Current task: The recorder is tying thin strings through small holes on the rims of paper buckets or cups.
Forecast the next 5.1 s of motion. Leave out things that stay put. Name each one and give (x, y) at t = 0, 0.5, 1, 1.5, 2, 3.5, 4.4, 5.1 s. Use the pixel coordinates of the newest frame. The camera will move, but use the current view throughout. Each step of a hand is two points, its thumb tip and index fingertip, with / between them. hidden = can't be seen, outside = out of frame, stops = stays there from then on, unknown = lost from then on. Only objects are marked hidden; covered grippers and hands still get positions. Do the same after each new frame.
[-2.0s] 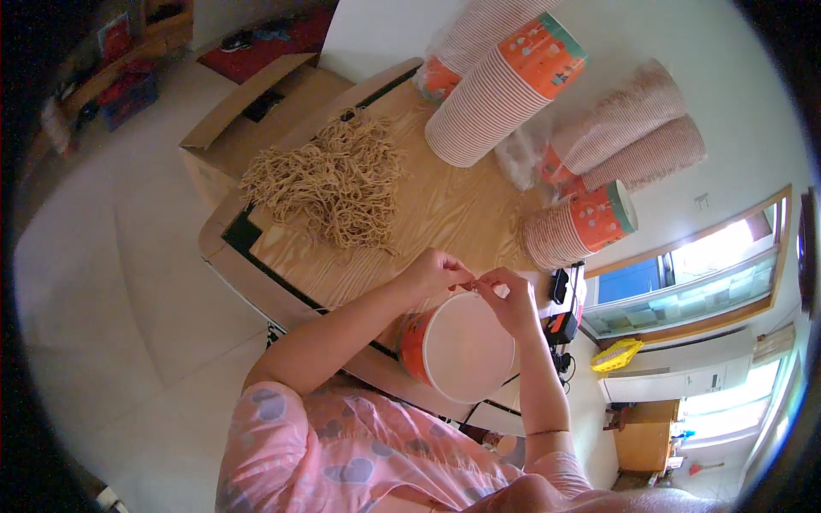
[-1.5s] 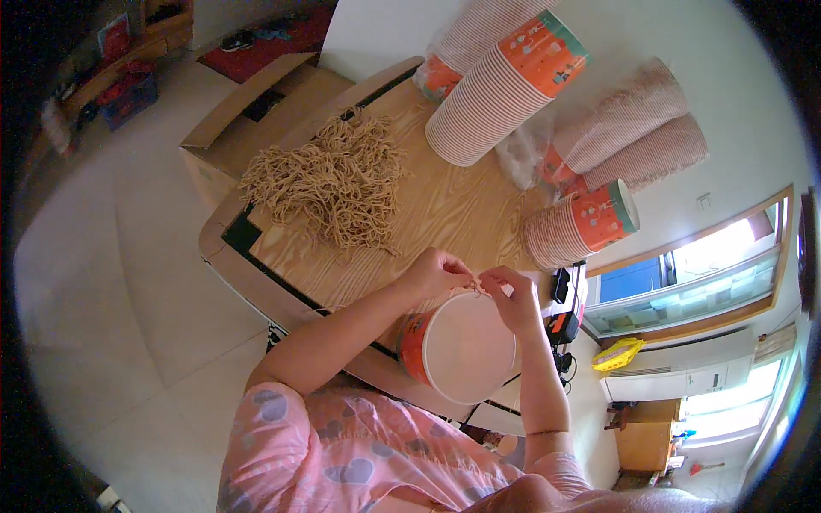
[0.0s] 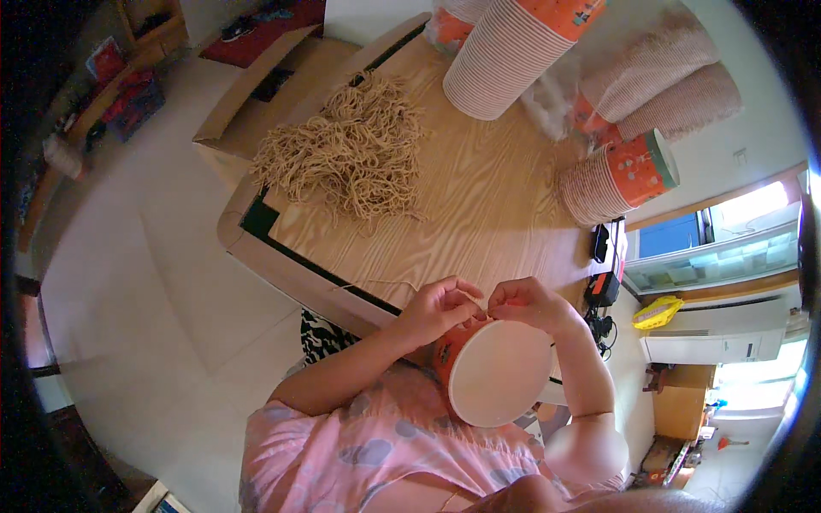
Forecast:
left hand: (476, 307)/(480, 297) (486, 317)/(487, 306) (479, 313)/(474, 307) (471, 314)/(472, 305) (481, 306)/(480, 301) (473, 305)/(473, 300) (481, 284)/(475, 282) (481, 287)/(477, 284)
right hand: (492, 316)/(488, 313) (492, 312)/(492, 310) (490, 313)/(489, 310) (496, 307)/(489, 304) (494, 312)/(492, 305) (501, 309)/(498, 309) (493, 295)/(500, 286) (488, 294)/(494, 288)

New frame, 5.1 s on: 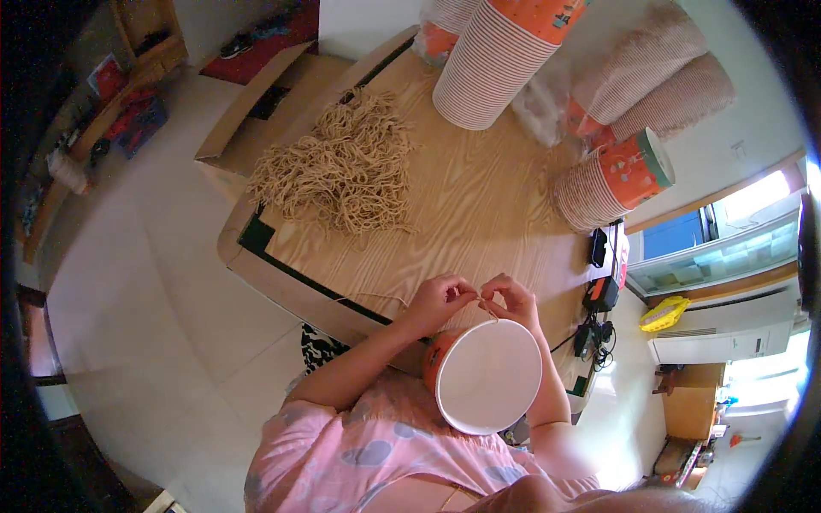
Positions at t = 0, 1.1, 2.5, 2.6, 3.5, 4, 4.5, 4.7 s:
orange paper bucket with white interior: (485, 376) (474, 382) (480, 374) (482, 370) (447, 325) (445, 328) (493, 308) (493, 308)
thin tan string: (399, 300) (474, 296) (450, 317) (450, 315) (439, 251) (410, 319) (487, 346) (496, 337)
left hand: (474, 297)/(470, 295) (461, 284)/(454, 281) (449, 306)/(444, 301) (439, 299)/(434, 296) (424, 255)/(425, 251) (379, 257)/(387, 248) (482, 344)/(486, 341) (483, 333)/(485, 330)
right hand: (480, 304)/(486, 298) (489, 329)/(493, 324) (513, 326)/(507, 317) (519, 324)/(511, 318) (510, 299)/(504, 297) (481, 289)/(468, 287) (504, 350)/(521, 326) (495, 350)/(502, 340)

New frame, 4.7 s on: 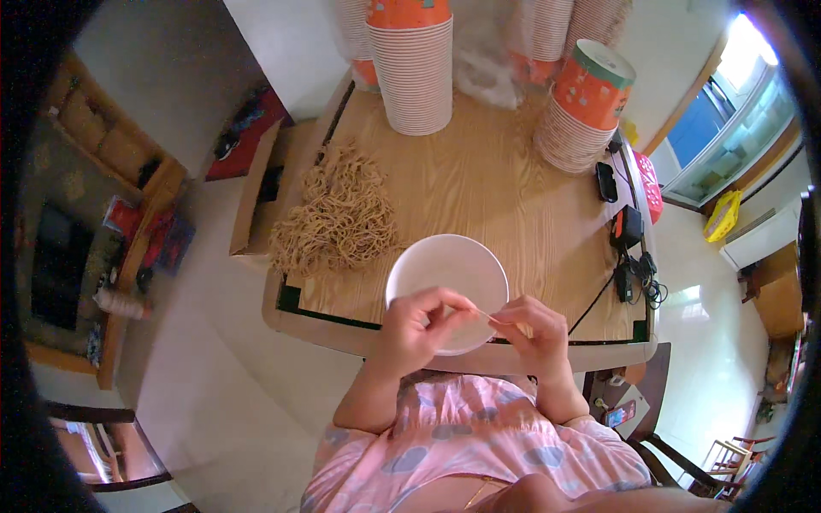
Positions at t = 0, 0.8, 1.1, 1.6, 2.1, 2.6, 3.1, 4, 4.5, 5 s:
orange paper bucket with white interior: (448, 287) (448, 287) (448, 287) (448, 287) (448, 287) (456, 301) (453, 299) (454, 299) (453, 298) (473, 328)
thin tan string: (486, 315) (477, 293) (491, 312) (494, 284) (487, 286) (438, 323) (432, 322) (434, 322) (432, 322) (474, 263)
left hand: (468, 316)/(468, 312) (452, 289)/(452, 284) (484, 303)/(496, 266) (480, 290)/(480, 287) (478, 285)/(477, 282) (476, 270)/(473, 267) (465, 262)/(460, 260) (467, 260)/(460, 257) (470, 260)/(466, 255) (463, 261)/(459, 256)
right hand: (496, 328)/(496, 316) (509, 304)/(511, 297) (500, 301)/(506, 296) (502, 300)/(511, 281) (488, 295)/(496, 288) (507, 263)/(504, 262) (492, 261)/(487, 254) (488, 262)/(485, 253) (485, 257)/(481, 252) (487, 250)/(488, 249)

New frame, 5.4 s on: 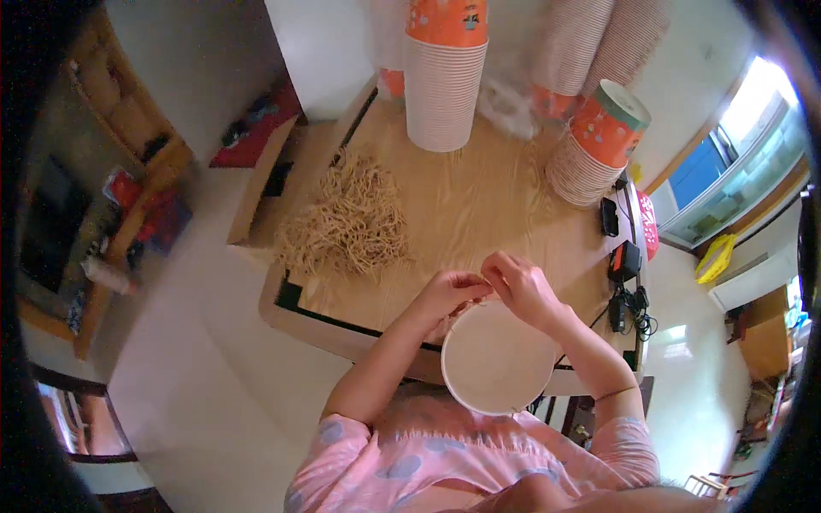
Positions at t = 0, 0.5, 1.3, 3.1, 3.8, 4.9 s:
thin tan string: (494, 314) (492, 289) (494, 298) (491, 351) stops
left hand: (488, 288)/(489, 292) (486, 288)/(484, 289) (474, 300)/(475, 297) (485, 280)/(488, 285) stops

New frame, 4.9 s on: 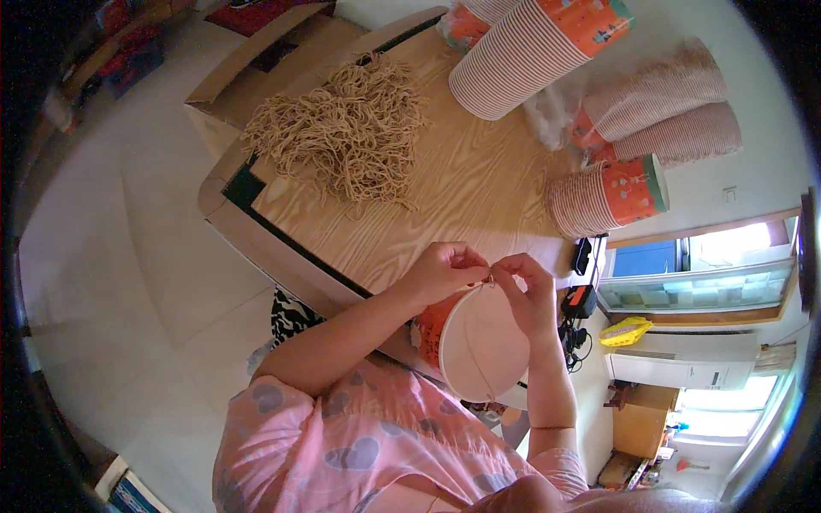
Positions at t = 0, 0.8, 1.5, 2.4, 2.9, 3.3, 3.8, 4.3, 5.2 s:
right hand: (496, 273)/(495, 269) (504, 250)/(503, 251) (506, 259)/(507, 251) (511, 259)/(511, 261) (514, 256)/(516, 259) (499, 259)/(496, 260) (495, 259)/(495, 259) (500, 272)/(498, 270) (500, 278)/(499, 269)

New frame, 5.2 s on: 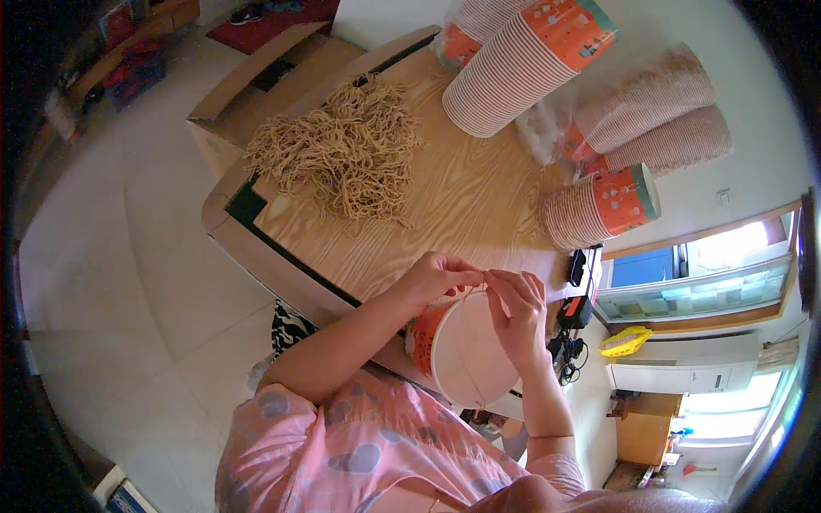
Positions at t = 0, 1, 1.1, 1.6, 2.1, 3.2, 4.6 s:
left hand: (479, 277)/(477, 279) (475, 278)/(474, 277) (472, 277)/(472, 276) (462, 273)/(463, 272) (469, 283)/(469, 282) (462, 272)/(463, 275) (465, 280)/(464, 279)
right hand: (493, 289)/(492, 281) (486, 279)/(487, 270) (484, 281)/(486, 269) (484, 284)/(488, 271) (486, 285)/(488, 275) (478, 282)/(480, 282) (479, 278)/(477, 280)

